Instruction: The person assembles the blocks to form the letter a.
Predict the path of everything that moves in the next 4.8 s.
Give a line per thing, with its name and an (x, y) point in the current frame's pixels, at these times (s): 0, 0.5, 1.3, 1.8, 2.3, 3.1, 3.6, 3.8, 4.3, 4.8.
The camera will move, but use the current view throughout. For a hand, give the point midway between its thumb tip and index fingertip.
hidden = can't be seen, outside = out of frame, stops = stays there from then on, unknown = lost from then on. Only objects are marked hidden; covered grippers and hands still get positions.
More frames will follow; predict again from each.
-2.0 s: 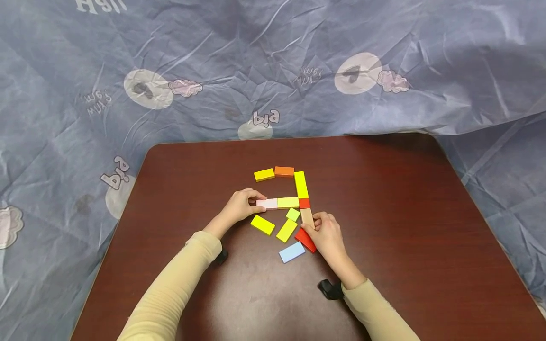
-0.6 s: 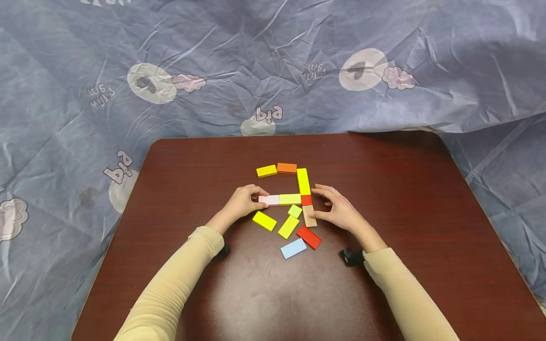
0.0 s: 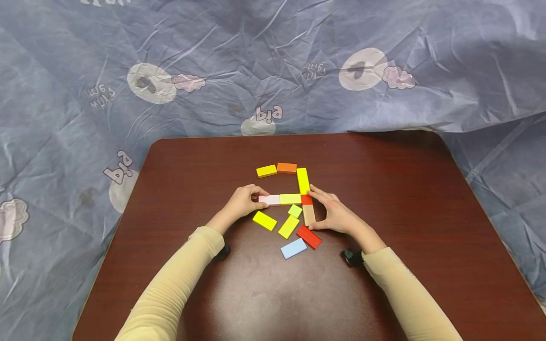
left hand: (274, 201) (274, 201) (274, 201) (274, 200) (265, 199) (275, 224) (271, 222) (270, 224) (269, 223) (268, 220)
right hand: (314, 210) (313, 201) (309, 196) unknown

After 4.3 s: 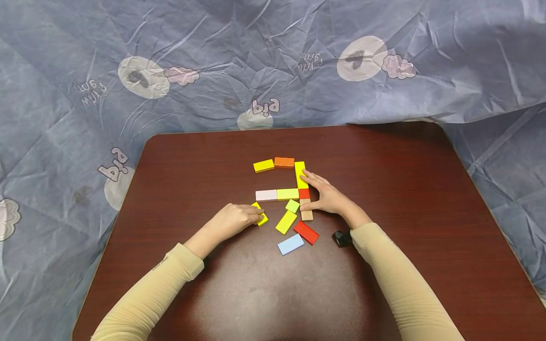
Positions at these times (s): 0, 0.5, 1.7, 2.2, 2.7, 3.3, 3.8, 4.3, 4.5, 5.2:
yellow rectangular block: (286, 222) (286, 222) (286, 222) (286, 222) (286, 222) (286, 222) (286, 221) (281, 227) (277, 230) (268, 231)
left hand: (265, 219) (264, 216) (263, 219) (263, 222) (262, 222) (277, 218) (292, 226) (285, 230) (282, 233) (273, 232)

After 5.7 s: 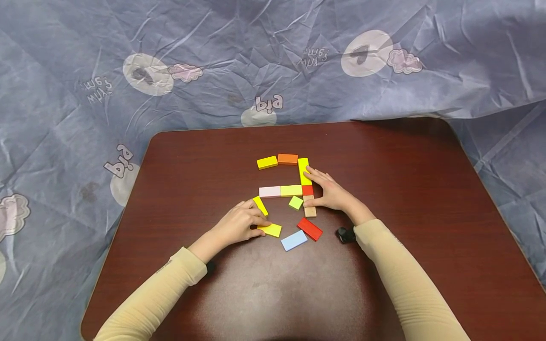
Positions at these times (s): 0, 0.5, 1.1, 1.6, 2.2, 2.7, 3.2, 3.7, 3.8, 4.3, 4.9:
left hand: (274, 230) (273, 229) (285, 234) (297, 236) (279, 232) (269, 207) (265, 207) (262, 206) stops

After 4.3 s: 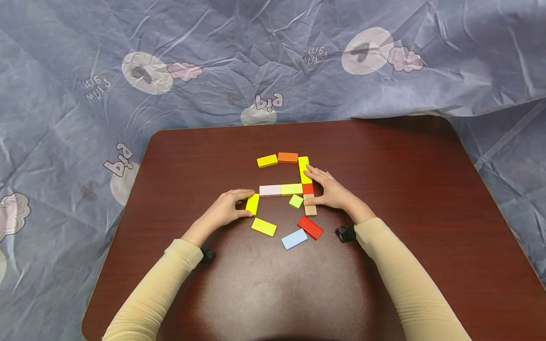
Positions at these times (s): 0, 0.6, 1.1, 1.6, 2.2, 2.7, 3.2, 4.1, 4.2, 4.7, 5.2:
light blue block: (294, 239) (294, 239) (294, 239) (294, 239) (294, 239) (294, 239) (294, 239) (294, 239) (294, 239) (284, 236) (278, 239)
left hand: (259, 204) (259, 204) (262, 205) (272, 228) (268, 227) (267, 227) (275, 226) (299, 243) (299, 243) (290, 240) (283, 242)

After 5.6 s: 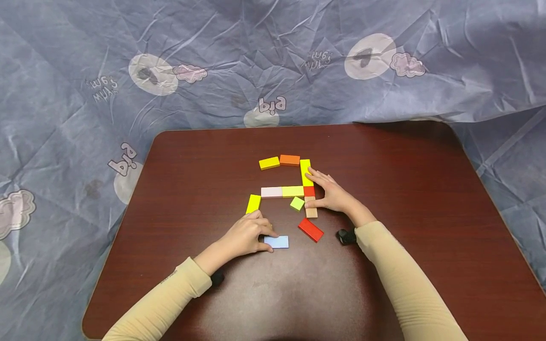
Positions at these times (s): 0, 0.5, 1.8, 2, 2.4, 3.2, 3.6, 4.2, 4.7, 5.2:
light blue block: (276, 242) (280, 241) (283, 233) stops
left hand: (282, 245) (285, 243) (287, 236) (287, 236) (287, 232) (256, 201) (257, 203) (258, 205) (263, 198) (278, 191)

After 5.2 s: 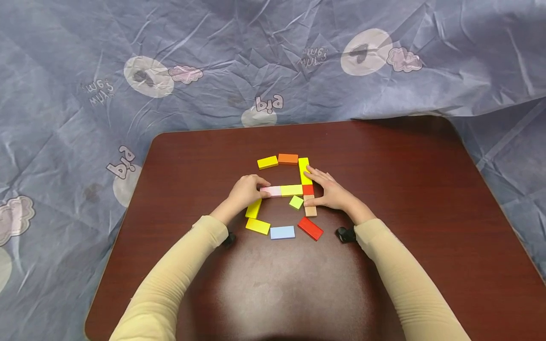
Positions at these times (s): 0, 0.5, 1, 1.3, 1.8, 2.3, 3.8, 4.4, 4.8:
left hand: (276, 190) (275, 193) (275, 191) (264, 191) (258, 207) (257, 207) (255, 230) stops

